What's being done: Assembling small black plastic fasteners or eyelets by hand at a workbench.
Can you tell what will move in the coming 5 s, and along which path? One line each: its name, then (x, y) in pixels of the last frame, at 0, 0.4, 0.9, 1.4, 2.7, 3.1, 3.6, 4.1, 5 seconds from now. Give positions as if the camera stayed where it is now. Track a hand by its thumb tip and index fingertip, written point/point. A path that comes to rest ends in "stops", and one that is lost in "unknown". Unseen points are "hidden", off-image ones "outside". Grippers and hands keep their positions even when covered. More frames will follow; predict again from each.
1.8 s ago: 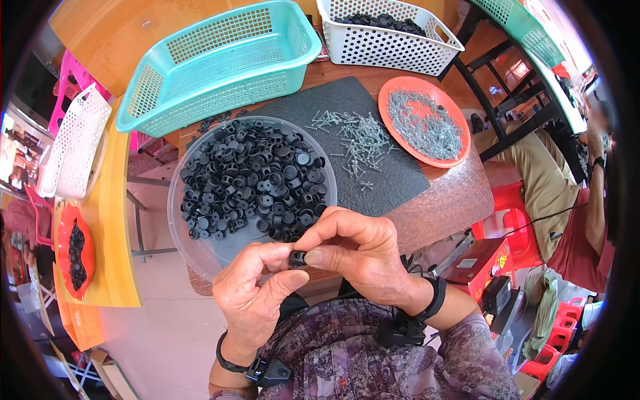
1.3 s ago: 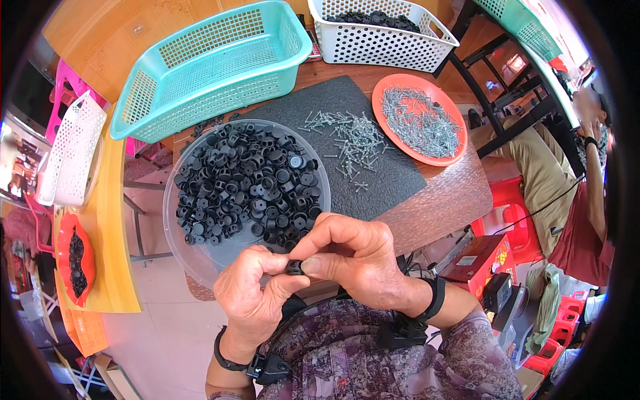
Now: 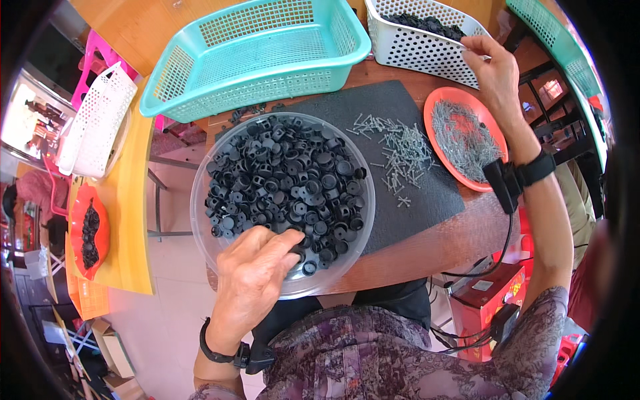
small black plastic disc: hidden hidden hidden hidden (320, 266) (315, 270) (301, 261) stops
left hand: (286, 257)/(292, 240) (260, 255)/(265, 239) (284, 257)/(293, 238) (304, 255)/(307, 244) (323, 274)/(312, 254) (317, 280)/(304, 259) (300, 263)/(289, 249) stops
right hand: (470, 52)/(468, 42) (469, 124)/(467, 114) (439, 175)/(440, 168) (419, 202)/(421, 196) (335, 262)/(336, 255) (336, 266)/(341, 257) (408, 207)/(413, 203) (412, 201)/(415, 197) (403, 209)/(405, 206)

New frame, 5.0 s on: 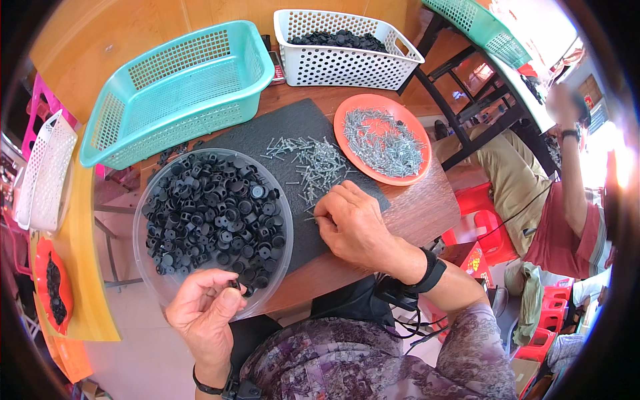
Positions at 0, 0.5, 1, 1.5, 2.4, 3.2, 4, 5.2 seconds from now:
small black plastic disc: (235, 285) (233, 285) (233, 285) (236, 289) (212, 283) (180, 294) (216, 292) (236, 289)
thin metal pin: (311, 219) (326, 218) (325, 215) (281, 271) hidden (188, 291) (224, 290) hidden
left hand: (234, 286)/(226, 276) (231, 288)/(221, 277) (231, 288)/(222, 276) (226, 298)/(230, 277) (216, 293)/(207, 274) (179, 299)/(172, 283) (214, 301)/(207, 282) (241, 296)/(224, 285)
right hand: (327, 219)/(327, 217) (340, 215)/(333, 206) (337, 217)/(334, 213) (301, 262)/(298, 257) (226, 280)/(229, 269) (233, 295)/(222, 288) (249, 291)/(239, 271) (252, 291)/(239, 270)

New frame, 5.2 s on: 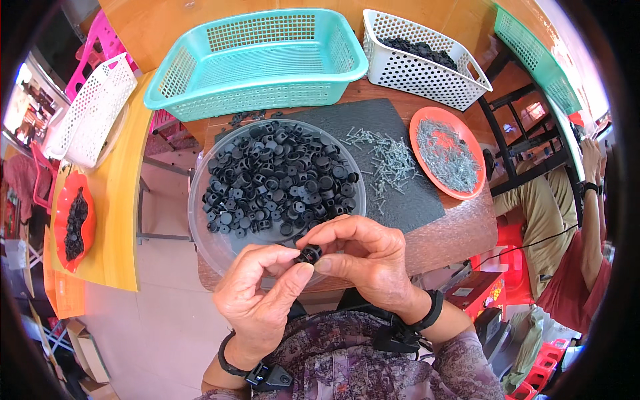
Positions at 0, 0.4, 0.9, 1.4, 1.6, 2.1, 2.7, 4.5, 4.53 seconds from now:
small black plastic disc: (302, 259) (309, 261) (312, 261) (310, 261) (309, 262) (311, 262) (311, 260) (337, 266) (338, 265)
black plastic fastener housing: (311, 254) (316, 257) (318, 257) (315, 258) (314, 260) (317, 259) (316, 258) (342, 267) (342, 266)
left hand: (305, 267)/(291, 253) (316, 268)/(299, 255) (324, 272)/(305, 248) (322, 275)/(300, 248) (323, 278)/(301, 249) (322, 278)/(300, 249) (325, 274)/(302, 244) (350, 276)/(326, 255) (352, 279)/(326, 258)
right hand: (316, 264)/(311, 240) (324, 259)/(316, 242) (330, 255)/(321, 239) (329, 256)/(320, 242) (326, 259)/(319, 241) (328, 253)/(322, 240) (328, 254)/(320, 239) (347, 269)/(346, 258) (349, 269)/(348, 259)

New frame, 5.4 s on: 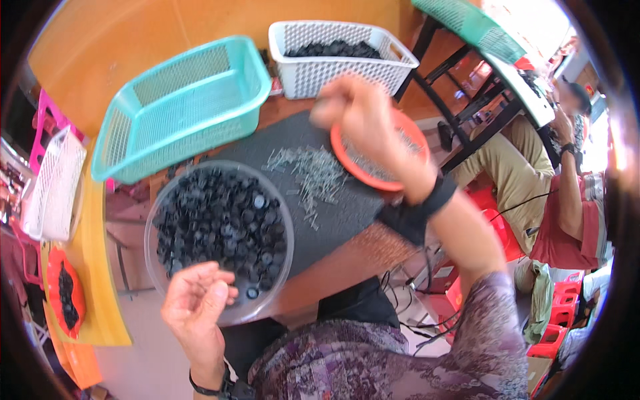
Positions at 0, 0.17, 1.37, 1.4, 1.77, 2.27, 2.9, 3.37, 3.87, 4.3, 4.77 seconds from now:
black plastic fastener housing: (339, 63) (345, 43) hidden hidden hidden hidden hidden hidden hidden hidden hidden
thin metal pin: hidden hidden hidden hidden hidden hidden hidden hidden hidden (319, 222) (259, 288)
left hand: (223, 281)/(213, 265) (215, 279)/(204, 261) (253, 292)/(252, 271) (251, 292)/(252, 272) (251, 292)/(255, 275) (243, 295)/(248, 279) (250, 292)/(253, 280) (249, 298)/(245, 289) (250, 295)/(241, 288) (251, 293)/(238, 279) (260, 303)/(245, 281)
right hand: (323, 112)/(328, 96) (345, 50)/(346, 36) (333, 224)/(327, 217) (334, 224)/(329, 218) (344, 226)/(340, 220) (347, 232)/(342, 226) (345, 235)/(340, 229) (352, 225)/(351, 219) (328, 229)/(334, 226) (333, 223)/(332, 221) (277, 289)/(269, 282)

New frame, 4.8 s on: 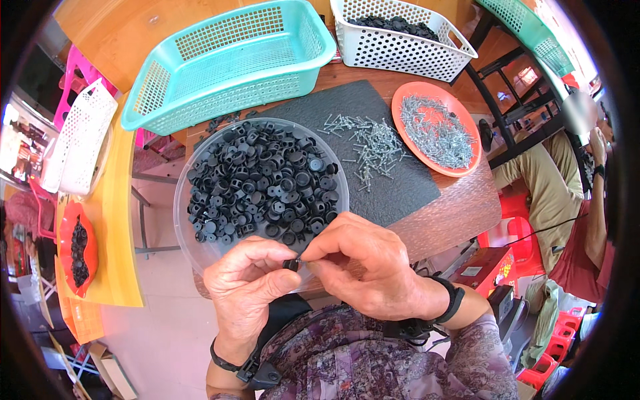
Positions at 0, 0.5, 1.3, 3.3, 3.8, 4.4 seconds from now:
small black plastic disc: (292, 265) (288, 262) (281, 264) (275, 260) (239, 243) (231, 254)
thin metal pin: (301, 261) (296, 262) (289, 263) (282, 260) (250, 240) (239, 251)
left hand: (300, 279)/(286, 252) (286, 271)/(284, 247) (281, 271)/(275, 249) (274, 266)/(270, 249) (238, 247)/(236, 234) (225, 257)/(223, 247)
right hand: (320, 264)/(315, 256) (315, 262)/(309, 254) (304, 265)/(299, 253) (291, 263)/(291, 253) (265, 256)/(260, 240) (281, 273)/(268, 263)

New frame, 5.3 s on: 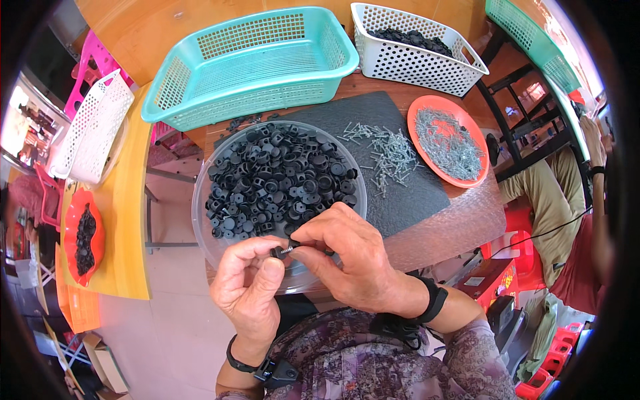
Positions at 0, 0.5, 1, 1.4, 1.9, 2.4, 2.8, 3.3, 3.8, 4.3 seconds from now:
small black plastic disc: (277, 253) (280, 255) (303, 261) (312, 257) (313, 255) (313, 254) (313, 254) (317, 255) (321, 258) (325, 261)
thin metal pin: (287, 250) (289, 253) (313, 259) (322, 253) hidden hidden hidden hidden hidden hidden
black plastic fastener housing: (294, 243) (304, 252) (322, 252) (325, 250) (319, 253) (319, 251) (319, 251) (322, 252) (326, 257) (329, 261)
left hand: (279, 262)/(270, 245) (273, 263)/(275, 246) (299, 269)/(289, 252) (311, 269)/(298, 252) (311, 267)/(297, 251) (314, 264)/(298, 250) (318, 265)/(301, 250) (323, 265)/(307, 242) (331, 270)/(313, 240) (338, 273)/(318, 250)
right hand: (303, 256)/(303, 240) (309, 264)/(308, 243) (329, 263)/(318, 237) (334, 257)/(320, 235) (329, 260)/(316, 238) (329, 257)/(315, 236) (328, 258)/(314, 236) (332, 256)/(324, 241) (334, 260)/(329, 247) (335, 265)/(333, 251)

